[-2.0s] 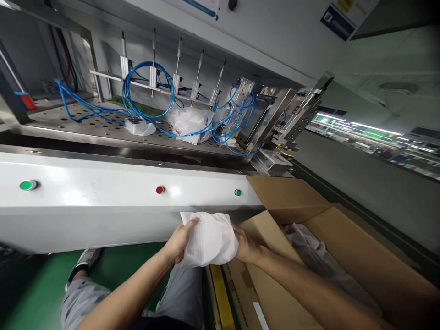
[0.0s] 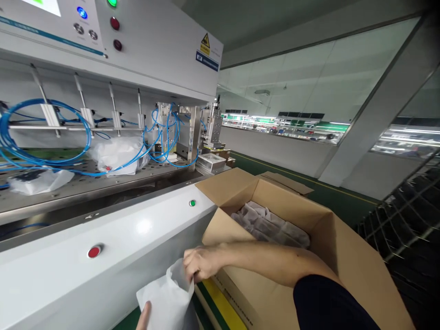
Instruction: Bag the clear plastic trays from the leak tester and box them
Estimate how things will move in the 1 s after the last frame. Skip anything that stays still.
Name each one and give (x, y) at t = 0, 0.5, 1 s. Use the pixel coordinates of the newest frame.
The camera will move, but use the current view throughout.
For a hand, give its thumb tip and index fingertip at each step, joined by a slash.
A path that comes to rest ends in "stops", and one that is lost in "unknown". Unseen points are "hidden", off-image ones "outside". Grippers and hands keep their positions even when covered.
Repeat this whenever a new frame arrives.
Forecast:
tray wrapped in white bag: (167, 299) (166, 289) (171, 290)
right hand: (191, 288)/(192, 286) (186, 265)/(188, 271) (183, 277)/(177, 234)

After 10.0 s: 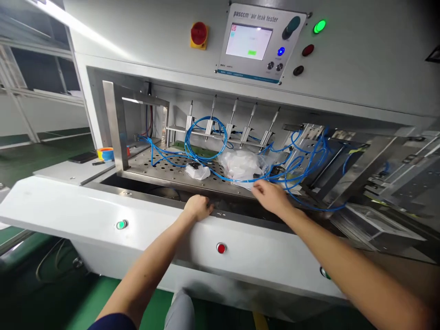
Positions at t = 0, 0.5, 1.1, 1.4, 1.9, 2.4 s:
white protective bag: (198, 171) (193, 170) (214, 184) (222, 199) (212, 200) (216, 214)
clear plastic tray: hidden hidden hidden hidden (249, 197) (228, 201)
left hand: (212, 205)/(206, 208) (211, 204)/(207, 207) (213, 197)/(197, 175) (209, 199)/(213, 185) (199, 197)/(207, 191) (217, 209)/(213, 187)
right hand: (254, 189)/(253, 188) (190, 174)/(200, 168) (222, 179)/(219, 181) (235, 196)/(230, 200) (264, 198)/(252, 202) (240, 201)/(228, 207)

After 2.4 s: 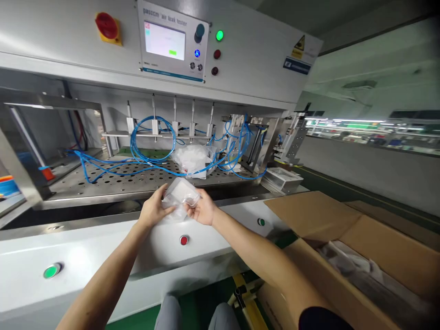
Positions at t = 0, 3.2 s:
clear plastic tray: (183, 194) (282, 174)
left hand: (175, 205)/(167, 185) (171, 208)/(167, 209)
right hand: (193, 191)/(183, 199) (283, 176)/(291, 172)

